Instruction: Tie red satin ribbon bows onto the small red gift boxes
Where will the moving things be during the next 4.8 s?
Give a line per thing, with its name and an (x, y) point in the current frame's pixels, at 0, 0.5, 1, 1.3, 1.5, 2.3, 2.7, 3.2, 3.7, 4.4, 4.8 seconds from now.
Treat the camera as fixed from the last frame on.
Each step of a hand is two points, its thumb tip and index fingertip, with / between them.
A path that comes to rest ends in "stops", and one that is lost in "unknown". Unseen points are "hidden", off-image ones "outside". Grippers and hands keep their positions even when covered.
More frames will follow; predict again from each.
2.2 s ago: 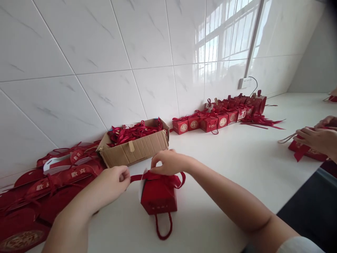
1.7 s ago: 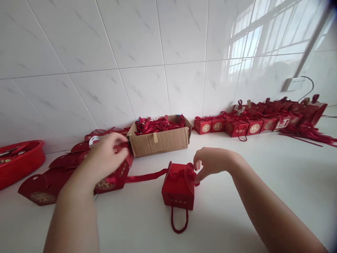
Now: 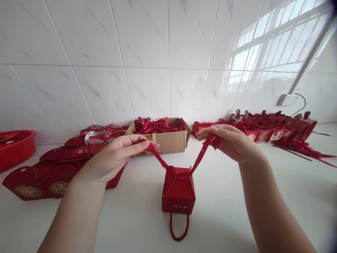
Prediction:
small red gift box with rope handles: (179, 191) (178, 193) (176, 195) (175, 197) (175, 199) (169, 207) (174, 206) stops
red satin ribbon: (195, 166) (192, 166) (187, 154) (185, 154) (185, 155) (184, 160) (193, 164) (171, 145) (170, 152) (173, 144) (171, 182)
left hand: (149, 142)/(157, 144) (142, 132)/(139, 141) (148, 136)/(146, 124) (151, 140)/(150, 123) (150, 140)/(149, 123) (152, 140)/(149, 123) (158, 141)/(154, 119) (170, 147)/(161, 128) (168, 149)/(168, 139) (162, 140)/(163, 128) (120, 170)/(122, 165)
right hand: (211, 127)/(200, 133) (213, 122)/(200, 129) (216, 118)/(191, 119) (213, 122)/(191, 122) (212, 125)/(193, 122) (206, 127)/(195, 122) (192, 133)/(188, 129) (177, 156)/(169, 141) (180, 151)/(173, 151) (187, 150)/(177, 148) (226, 175)/(220, 181)

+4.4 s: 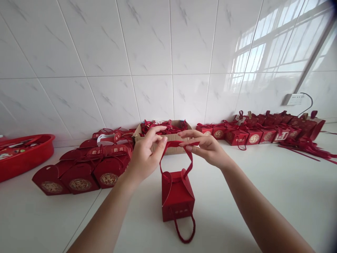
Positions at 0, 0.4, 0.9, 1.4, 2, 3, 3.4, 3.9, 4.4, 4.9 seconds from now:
small red gift box with rope handles: (177, 197) (177, 199) (176, 198) (179, 197) (178, 201) (181, 210) (183, 209) (183, 207) (182, 213) (182, 214)
red satin ribbon: (176, 143) (175, 178) (176, 182) (177, 185) (177, 186) (186, 186) (183, 186) (183, 186) (182, 188) (182, 184)
left hand: (167, 139)/(168, 129) (131, 166)/(132, 162) (144, 188)/(145, 184) (172, 187)/(163, 182) (168, 184)/(152, 193) (184, 192)/(181, 185) (179, 183)/(179, 180) (168, 189)/(163, 198) (184, 167)/(187, 164) (182, 191)/(181, 185)
right hand: (189, 148)/(180, 146) (226, 172)/(221, 177) (236, 178)/(220, 167) (183, 183)/(192, 183) (189, 182)/(201, 191) (192, 190)/(184, 185) (184, 188)/(182, 192) (184, 182)/(183, 190) (179, 194)/(183, 203) (182, 186)/(188, 204)

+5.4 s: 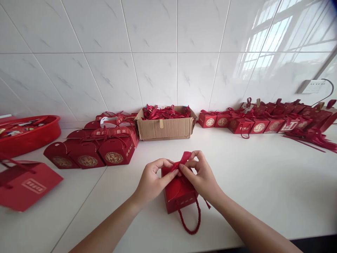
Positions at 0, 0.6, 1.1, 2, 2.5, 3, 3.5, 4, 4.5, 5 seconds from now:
small red gift box with rope handles: (180, 190) (180, 190) (181, 191) (179, 194) (178, 197) (178, 198) (178, 195) (176, 196) (175, 196) (176, 193)
red satin ribbon: (179, 165) (178, 167) (180, 168) (180, 178) (178, 180) (178, 184) (178, 185) (177, 186) (176, 186) (177, 183)
left hand: (178, 170)/(176, 173) (176, 168)/(172, 173) (177, 164)/(174, 163) (175, 175)/(176, 179) (172, 176)/(178, 178) (177, 172)/(176, 178) (180, 181)/(175, 184) (175, 180)/(172, 181) (172, 177)/(175, 183) (178, 175)/(166, 179)
right hand: (181, 164)/(189, 163) (180, 173)/(177, 172) (182, 168)/(179, 176) (198, 187)/(191, 174) (190, 174)/(181, 173) (193, 180)/(176, 189) (192, 182)/(177, 190) (193, 181)/(177, 190) (192, 182)/(177, 192) (193, 181)/(179, 186)

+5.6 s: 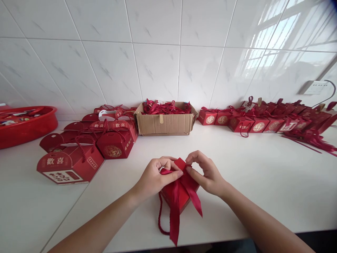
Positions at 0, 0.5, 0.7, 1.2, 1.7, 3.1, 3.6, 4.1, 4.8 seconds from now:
small red gift box with rope handles: (179, 188) (180, 189) (179, 189) (177, 189) (177, 187) (224, 125) (226, 123) stops
red satin ribbon: (180, 176) (181, 177) (179, 178) (179, 175) (178, 173) (225, 119) (226, 117) stops
left hand: (182, 172)/(162, 174) (181, 176)/(162, 174) (181, 176)/(164, 177) (181, 171)/(171, 178) (179, 168)/(164, 174) (186, 168)/(185, 162) unknown
right hand: (190, 168)/(188, 166) (193, 166)/(196, 165) (193, 166)/(195, 164) (187, 165)/(187, 165) (190, 164)/(195, 165) (218, 128)/(236, 121) (221, 125)/(226, 122) (220, 127)/(227, 122) (227, 142)/(233, 137)

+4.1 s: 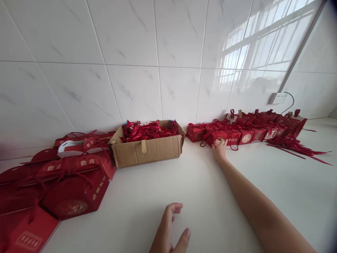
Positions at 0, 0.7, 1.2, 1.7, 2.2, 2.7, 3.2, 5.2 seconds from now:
small red gift box with white label: (26, 232) (26, 232) (12, 245) (157, 204) (172, 195) stops
red satin ribbon: hidden hidden hidden hidden hidden hidden (177, 122) (214, 183)
right hand: (212, 145)/(218, 138) (223, 163)/(227, 155) (227, 162)/(228, 156) unknown

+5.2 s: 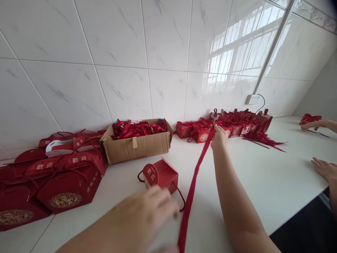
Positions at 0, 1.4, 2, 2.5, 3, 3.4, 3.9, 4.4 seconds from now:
small red gift box with white label: (161, 178) (156, 196) (157, 194) (157, 193) (156, 193) (158, 193) stops
red satin ribbon: (196, 172) (194, 188) (192, 179) (182, 182) (189, 162) (194, 187) (170, 184) (169, 184)
left hand: (171, 224)/(172, 199) (161, 181)/(164, 178) (158, 162)/(156, 166) unknown
right hand: (213, 124)/(212, 125) (170, 177)/(173, 170) (164, 173)/(163, 168) (168, 154)/(171, 159) (249, 111)/(238, 124) (200, 127)/(199, 141) (155, 177)/(161, 184) (148, 179)/(155, 185)

